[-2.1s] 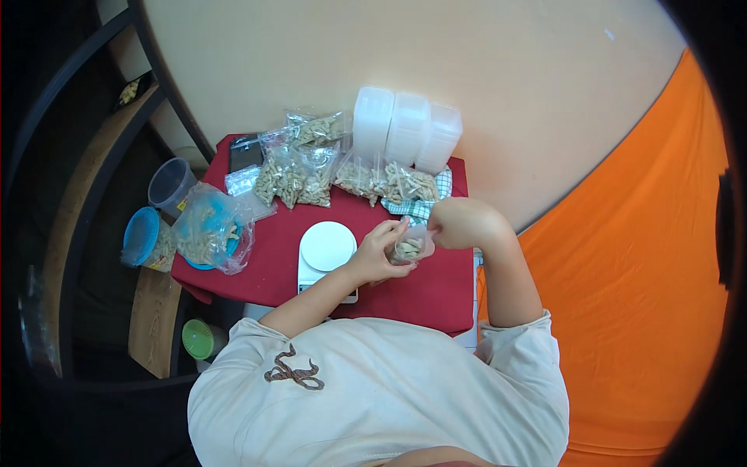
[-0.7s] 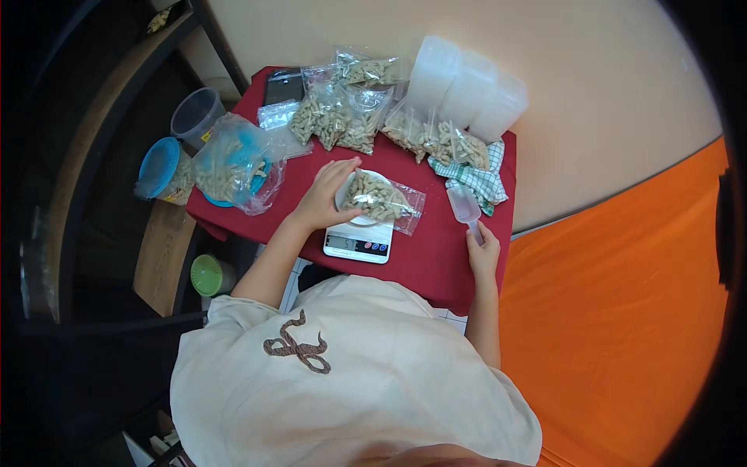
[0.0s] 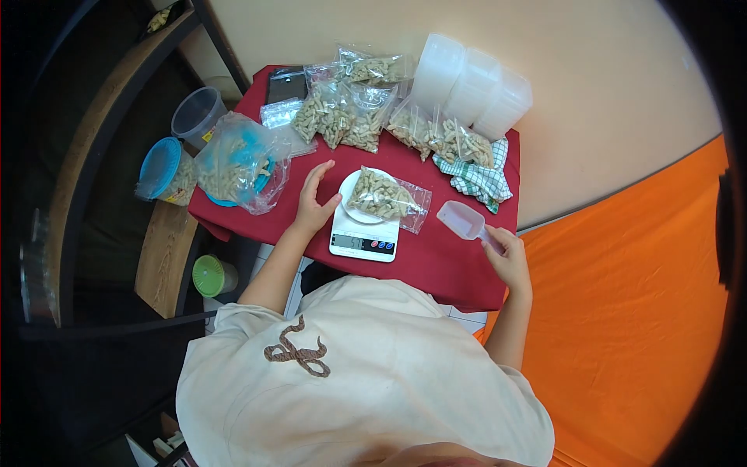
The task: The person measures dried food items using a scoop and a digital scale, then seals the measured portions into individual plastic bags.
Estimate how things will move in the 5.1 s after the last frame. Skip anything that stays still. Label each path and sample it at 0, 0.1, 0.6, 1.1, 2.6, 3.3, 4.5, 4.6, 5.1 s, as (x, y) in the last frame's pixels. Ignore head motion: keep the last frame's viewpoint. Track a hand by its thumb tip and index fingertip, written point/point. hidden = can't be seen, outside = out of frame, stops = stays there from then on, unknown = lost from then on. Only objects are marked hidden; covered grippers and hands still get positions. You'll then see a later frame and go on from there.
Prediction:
translucent pink plastic scoop: (463, 222) (455, 225) (439, 216) (412, 208) (425, 206) (431, 198) (281, 172) (315, 172) (474, 227)
small zip bag of dried food: (386, 197) (386, 197) (402, 205) (398, 204) (388, 195) (378, 183) (285, 232) (302, 231) (399, 201)
left hand: (341, 196)/(329, 162) (361, 205)/(353, 158) (389, 225)/(409, 182) (390, 221)/(409, 188) (380, 212)/(397, 177) (375, 204)/(383, 165) (286, 248)/(299, 212) (301, 247)/(317, 212) (391, 216)/(410, 182)
right hand: (487, 243)/(488, 227) (479, 245)/(480, 228) (461, 236)/(461, 217) (433, 228)/(428, 210) (443, 230)/(442, 210) (453, 225)/(455, 204) (305, 186)/(295, 166) (340, 199)/(335, 177) (472, 259)/(484, 246)

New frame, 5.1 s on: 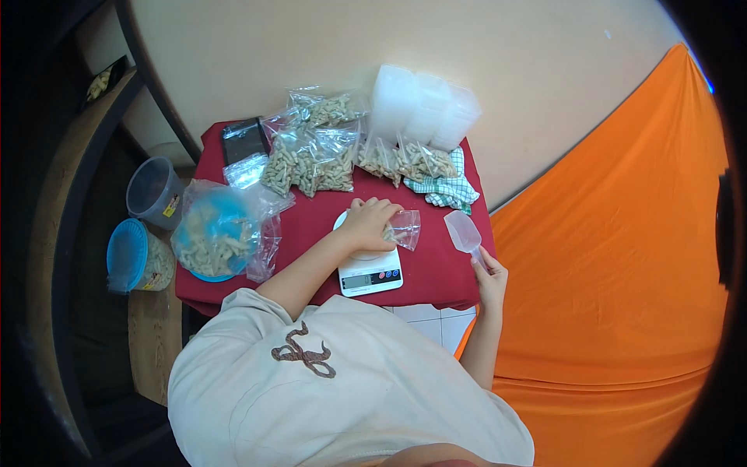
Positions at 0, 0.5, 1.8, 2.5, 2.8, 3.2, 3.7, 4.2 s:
translucent pink plastic scoop: (463, 232) (445, 214) (433, 240) (410, 230) (396, 229) (410, 229) (413, 232) (451, 224)
small zip bag of dried food: (394, 230) (377, 230) (387, 232) (383, 233) (371, 232) (384, 234) (378, 235) (376, 230)
left hand: (392, 246)/(400, 211) (366, 239)/(351, 201) (384, 254)/(376, 203) (385, 251)/(381, 213) (376, 245)/(371, 209) (388, 249)/(391, 211) (382, 251)/(383, 213) (383, 252)/(368, 200)
right hand: (471, 259)/(477, 245) (454, 237)/(459, 226) (457, 252)/(454, 238) (433, 239)/(425, 225) (420, 238)/(412, 224) (430, 237)/(422, 224) (435, 242)/(428, 228) (472, 241)/(469, 227)

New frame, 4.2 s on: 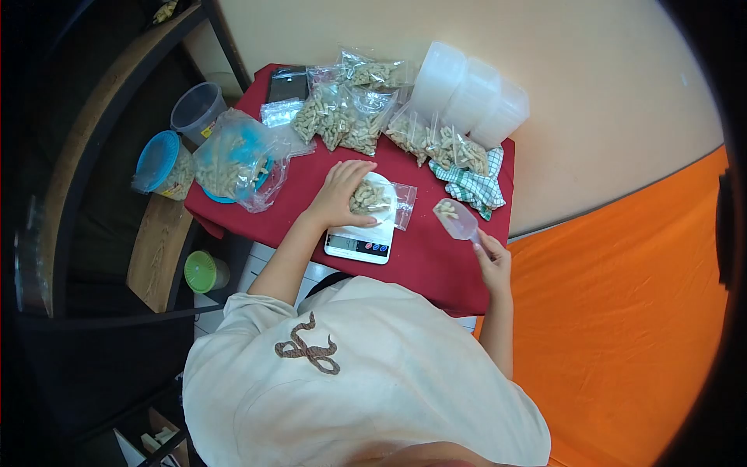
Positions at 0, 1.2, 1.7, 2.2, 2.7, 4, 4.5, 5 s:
translucent pink plastic scoop: (458, 219) (433, 205) (423, 215) (432, 218) (435, 226) (425, 218) (444, 224) (452, 205)
left hand: (373, 222)/(373, 164) (324, 200)/(321, 174) (331, 208)/(336, 187) (328, 208)/(329, 179) stops
right hand: (473, 245)/(475, 230) (460, 227)/(459, 210) (451, 231)/(447, 213) (457, 237)/(455, 220) (461, 245)/(460, 229) (456, 232)/(451, 215) (471, 244)/(468, 228) (468, 229)/(471, 218)

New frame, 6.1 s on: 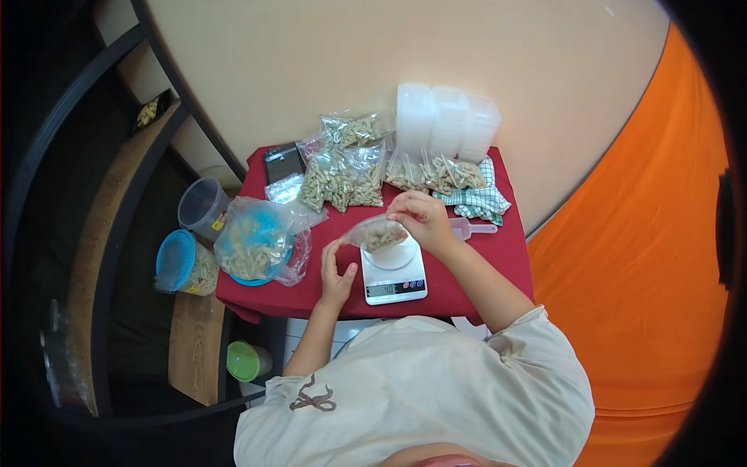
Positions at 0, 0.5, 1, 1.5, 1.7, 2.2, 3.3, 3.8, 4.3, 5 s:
small zip bag of dried food: (377, 235) (370, 268) (398, 296) (402, 299) (400, 288) (393, 291) (406, 288) (407, 287) (455, 275) (451, 283)
left hand: (356, 263)/(341, 241) (349, 258)/(352, 257) (376, 288)/(375, 286) (381, 284)/(380, 284) (375, 277)/(374, 277) (366, 277)/(364, 276) (390, 284)/(387, 281) (406, 285)/(406, 278) (465, 271)/(462, 263) (457, 278)/(456, 271)
right hand: (390, 220)/(390, 214) (400, 252)/(399, 246) (428, 283)/(431, 281) (432, 288)/(434, 283) (433, 278)/(435, 275) (424, 275)/(426, 272) (423, 277)/(427, 273) (423, 287)/(428, 278) (477, 272)/(479, 260) (470, 277)/(472, 267)

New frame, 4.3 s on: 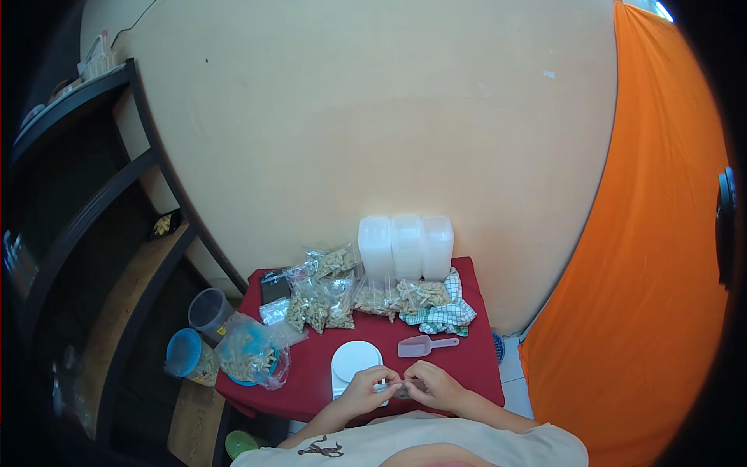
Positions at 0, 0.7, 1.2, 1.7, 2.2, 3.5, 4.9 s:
small zip bag of dried food: (399, 389) (399, 393) (417, 383) (414, 390) (422, 388) (423, 389) (386, 346)
left hand: (398, 387)/(396, 380) (394, 392)/(393, 386) (403, 384)/(402, 380) (406, 389)/(407, 384) (416, 388)/(416, 380) (423, 388)/(421, 382) (295, 371)/(282, 346)
right hand: (408, 388)/(410, 378) (408, 390)/(410, 382) (428, 379)/(429, 375) (418, 389)/(421, 383) (422, 387)/(426, 381) (436, 386)/(439, 381) (387, 334)/(387, 332)

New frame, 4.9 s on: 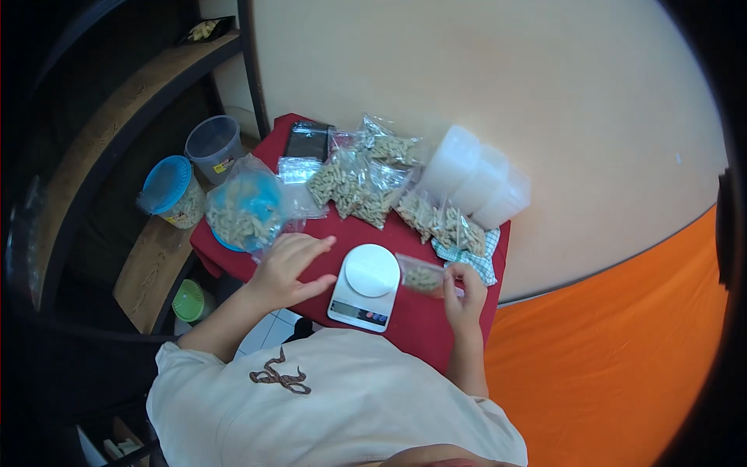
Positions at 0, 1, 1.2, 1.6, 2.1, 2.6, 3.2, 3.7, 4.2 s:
small zip bag of dried food: (421, 276) (390, 223) stops
empty clear zip bag: hidden hidden hidden hidden hidden (349, 218) (333, 257) (386, 271) (404, 295)
left hand: (331, 279)/(330, 242) (227, 226)/(215, 204) (217, 220)/(207, 201) (217, 220)/(206, 202) (218, 220)/(207, 202) (224, 223)/(223, 207) (326, 309)/(306, 194) (392, 294)/(399, 238) (414, 324)/(434, 289)
right hand: (449, 274)/(451, 273) (295, 217)/(298, 212) (294, 219)/(295, 212) (293, 223)/(298, 214) (324, 189)/(327, 189) (383, 206)/(380, 209) (375, 243)/(371, 247) (389, 293)/(393, 277) (405, 317)/(421, 291)

